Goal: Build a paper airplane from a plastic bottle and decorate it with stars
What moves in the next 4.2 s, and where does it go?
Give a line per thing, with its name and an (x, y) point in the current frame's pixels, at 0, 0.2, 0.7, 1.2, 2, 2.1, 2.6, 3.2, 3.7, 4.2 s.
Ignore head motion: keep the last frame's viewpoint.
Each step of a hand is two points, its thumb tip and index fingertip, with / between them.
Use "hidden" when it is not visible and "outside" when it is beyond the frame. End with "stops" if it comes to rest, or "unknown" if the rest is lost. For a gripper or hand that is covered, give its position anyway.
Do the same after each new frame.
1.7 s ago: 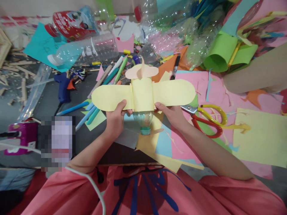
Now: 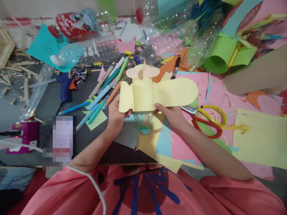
plastic bottle airplane with yellow paper: (143, 96) (143, 96) (144, 95) (143, 95) (143, 95) (142, 95) (143, 94) (160, 72) (142, 89) (139, 87)
rounded yellow paper wing: (126, 97) (125, 97) (125, 98) (125, 98) (124, 95) (125, 97) (122, 96) (143, 100) (145, 118) (144, 111)
left hand: (134, 100)/(131, 101) (134, 99)/(129, 101) (131, 98)/(128, 107) (135, 100)/(131, 106) (134, 99)/(130, 106) (135, 99)/(130, 106) (130, 99)/(128, 109) (125, 105)/(108, 82) (136, 109)/(144, 105) (137, 107)/(145, 99)
right hand: (152, 105)/(156, 108) (152, 104)/(156, 109) (152, 104)/(157, 109) (151, 105)/(156, 108) (151, 104)/(157, 110) (151, 104)/(156, 108) (153, 100)/(155, 103) (177, 63)/(176, 63) (142, 76)/(144, 73) (170, 100)/(168, 104)

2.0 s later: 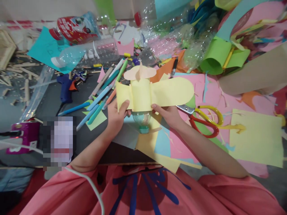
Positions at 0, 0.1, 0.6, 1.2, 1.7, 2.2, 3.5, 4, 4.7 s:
plastic bottle airplane with yellow paper: (141, 96) (141, 96) (142, 95) (158, 74) (140, 90) (138, 88) (137, 93) stops
rounded yellow paper wing: (123, 96) (124, 97) (121, 96) (141, 101) (143, 119) (142, 112) (141, 122) stops
peach paper strip: hidden hidden hidden hidden hidden (163, 102) (151, 96) (154, 96) (151, 97)
left hand: (133, 100)/(129, 106) (134, 100)/(129, 106) (129, 99)/(127, 109) (125, 105)/(108, 84) (135, 109)/(143, 105) (136, 107)/(143, 100) (139, 109)/(139, 96) (139, 107)/(137, 104) (135, 105)/(136, 104)
right hand: (149, 104)/(155, 110) (149, 104)/(154, 108) (151, 101)/(153, 103) (174, 65)/(173, 65) (141, 77)/(143, 75) (168, 100)/(166, 104) (174, 96)/(170, 91) (180, 90)/(178, 81) (200, 121)/(192, 106)

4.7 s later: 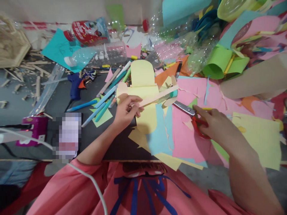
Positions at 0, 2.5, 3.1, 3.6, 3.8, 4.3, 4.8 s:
plastic bottle airplane with yellow paper: (143, 93) (143, 93) (143, 93) (143, 93) (143, 93) (143, 93) (144, 87)
rounded yellow paper wing: (147, 119) (147, 119) (147, 119) (147, 119) (147, 119) (147, 119) (149, 111)
peach paper strip: (156, 97) (153, 94) (146, 101) (149, 114) (145, 111) (149, 105) (171, 87)
red and yellow scissors: (196, 116) (178, 129) (193, 117) (206, 107) stops
left hand: (141, 104)/(141, 103) (140, 102)/(143, 96) (144, 102)/(142, 100) (150, 111)/(147, 112) (146, 108)/(145, 107) (144, 106)/(143, 106) (123, 92)/(121, 93)
right hand: (201, 122)/(193, 108) (172, 132)/(174, 137) unknown

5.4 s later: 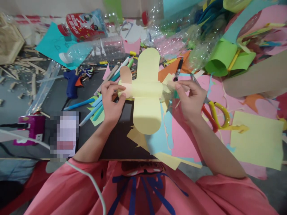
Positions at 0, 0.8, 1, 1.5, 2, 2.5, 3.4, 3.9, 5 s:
plastic bottle airplane with yellow paper: (147, 90) (147, 90) (148, 88) (146, 90) (146, 90) (149, 89) (149, 87) (150, 88) (150, 84)
rounded yellow paper wing: (147, 116) (147, 116) (148, 113) (146, 115) (146, 116) (146, 115) (145, 115) (145, 114) (147, 110)
blue hot glue gun: (72, 82) (72, 82) (72, 82) (75, 77) (96, 80) (121, 84) (122, 84) (119, 83) (109, 79)
left hand: (123, 93)/(124, 90) (123, 91)/(124, 90) (91, 81)/(92, 77) (93, 84)/(68, 83) unknown
right hand: (176, 85)/(173, 85) (162, 99)/(158, 85) (160, 98)/(159, 84) (159, 99)/(157, 85) (158, 100)/(155, 84) (157, 100)/(156, 84) (157, 100)/(155, 84) (158, 99)/(156, 82) (160, 97)/(160, 81)

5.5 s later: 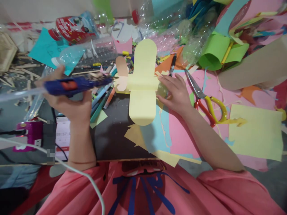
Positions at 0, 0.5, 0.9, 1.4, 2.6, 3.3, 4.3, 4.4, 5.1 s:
plastic bottle airplane with yellow paper: (143, 82) (143, 82) (142, 88) (142, 90) (141, 86) stops
rounded yellow paper wing: (142, 107) (144, 108) (145, 113) (146, 116) (144, 115) (146, 114) (143, 112) stops
peach paper strip: hidden hidden hidden (165, 82) (137, 93) (142, 92) stops
blue hot glue gun: (74, 85) (68, 89) (63, 91) stops
right hand: (155, 96)/(153, 79) (156, 95)/(154, 78) (155, 98)/(152, 81) (171, 84)/(168, 75) (142, 96)/(138, 100) (156, 96)/(147, 92) (145, 104)/(139, 94) (145, 104)/(139, 94) (155, 99)/(146, 93)

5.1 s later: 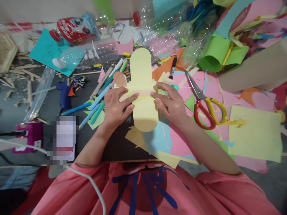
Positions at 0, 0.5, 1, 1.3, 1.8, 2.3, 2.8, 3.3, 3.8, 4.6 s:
plastic bottle airplane with yellow paper: (142, 87) (142, 86) (143, 87) (146, 84) (147, 81) (147, 83) (147, 83) (147, 75) (146, 79) (146, 85)
rounded yellow paper wing: (145, 114) (145, 113) (145, 113) (147, 110) (148, 105) (147, 109) (147, 109) (150, 65) (144, 98) (148, 110)
peach paper strip: (144, 93) (143, 93) (144, 93) (146, 90) (147, 88) (148, 92) (148, 92) hidden hidden hidden
orange marker: hidden hidden hidden (112, 97) (112, 92) (121, 90) (151, 112) (183, 94) (168, 100) (170, 96)
left hand: (133, 107)/(136, 95) (139, 108)/(140, 95) (114, 100)/(123, 93) (93, 84)/(93, 82) (112, 95)/(109, 96) (120, 99)/(126, 89) (144, 118)/(144, 116) (118, 96)/(123, 95) (127, 99)/(133, 87) (145, 113)/(143, 99)
right hand: (156, 100)/(147, 95) (151, 101)/(142, 94) (156, 99)/(152, 85) (157, 95)/(157, 80) (159, 91)/(158, 76) (161, 97)/(155, 91) (147, 111)/(138, 112) (188, 79)/(159, 84) (163, 94)/(155, 105) (161, 88)/(158, 99)

